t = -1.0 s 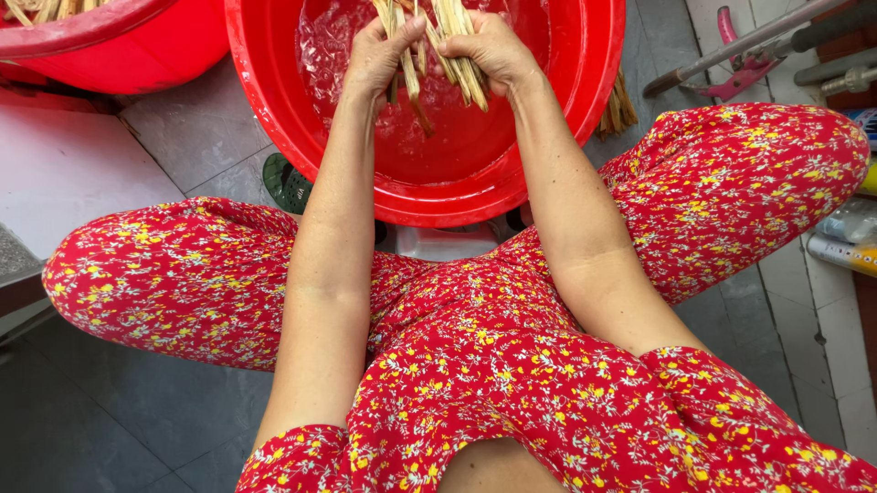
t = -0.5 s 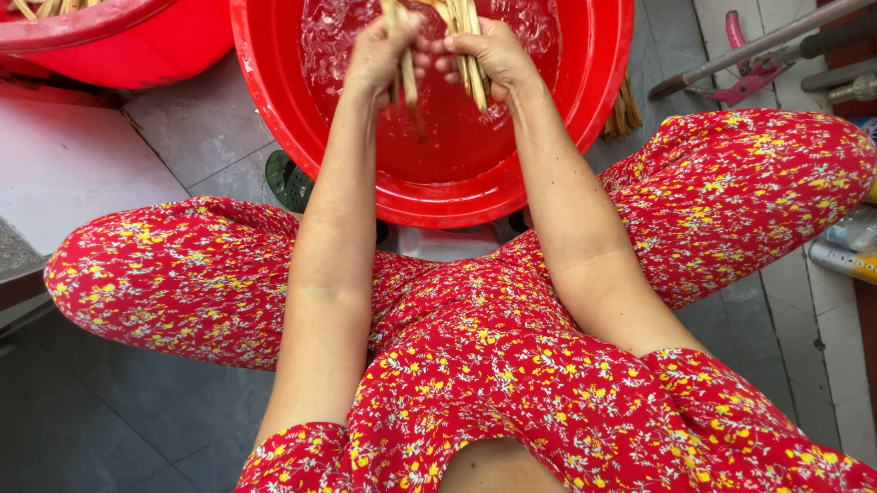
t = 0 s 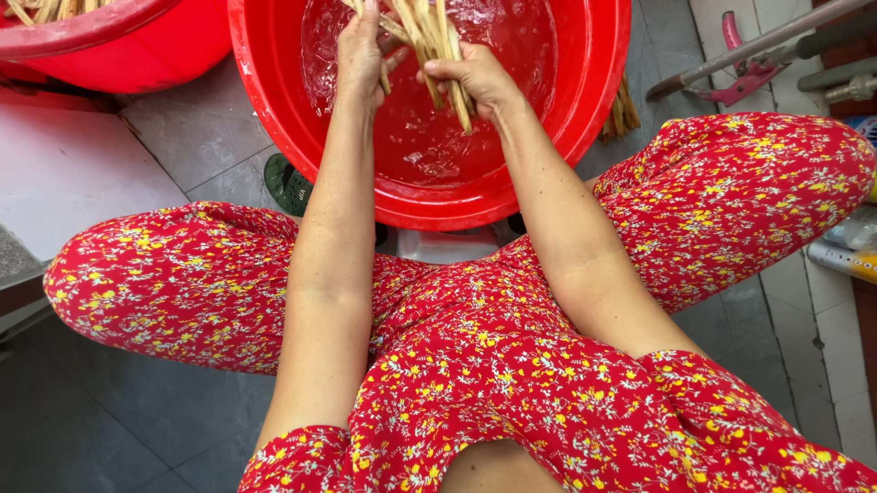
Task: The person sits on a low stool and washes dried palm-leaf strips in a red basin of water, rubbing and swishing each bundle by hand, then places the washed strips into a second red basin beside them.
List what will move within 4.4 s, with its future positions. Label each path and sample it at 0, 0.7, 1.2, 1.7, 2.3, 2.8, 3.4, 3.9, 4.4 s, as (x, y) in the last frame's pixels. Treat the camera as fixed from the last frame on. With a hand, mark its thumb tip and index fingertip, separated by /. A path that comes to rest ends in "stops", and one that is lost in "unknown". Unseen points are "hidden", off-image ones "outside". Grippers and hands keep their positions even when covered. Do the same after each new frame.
bundle of dried palm-leaf strips: (422, 30) (439, 25) (435, 28) (418, 32) (410, 34) (414, 13) (493, 1) (431, 15) outside
left hand: outside/(391, 4) (415, 41)/(433, 44) (427, 71)/(437, 79) (403, 31)/(421, 42) (425, 53)/(426, 38) (362, 30)/(433, 55) (417, 65)/(410, 78) (420, 58)/(424, 64) unknown
right hand: (429, 67)/(427, 58) (448, 34)/(445, 23) (430, 46)/(430, 30) (420, 73)/(416, 53) (423, 65)/(422, 35) (403, 61)/(399, 64) (486, 63)/(475, 69) (425, 151)/(428, 155) (621, 48)/(611, 37)

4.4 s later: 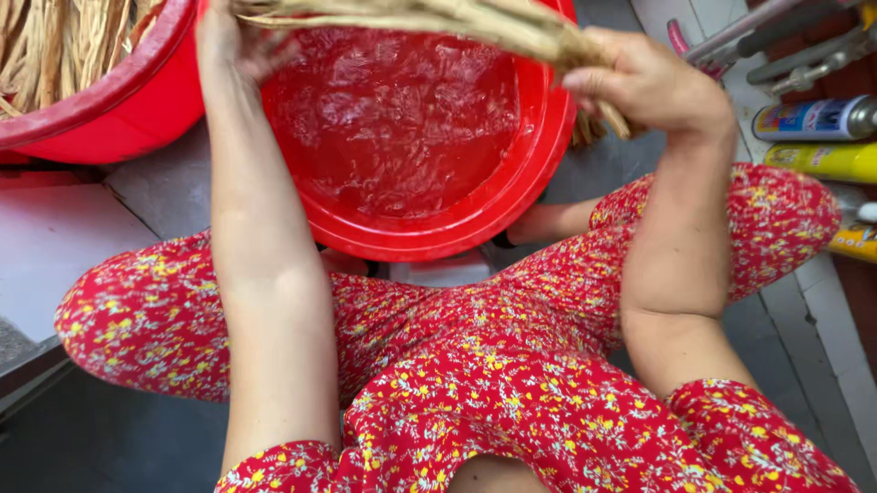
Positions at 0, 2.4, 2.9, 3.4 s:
bundle of dried palm-leaf strips: (432, 16) (572, 82) (575, 55) (575, 55)
right hand: (557, 85)/(548, 75) (569, 94)/(577, 89) (580, 23)/(598, 17) outside

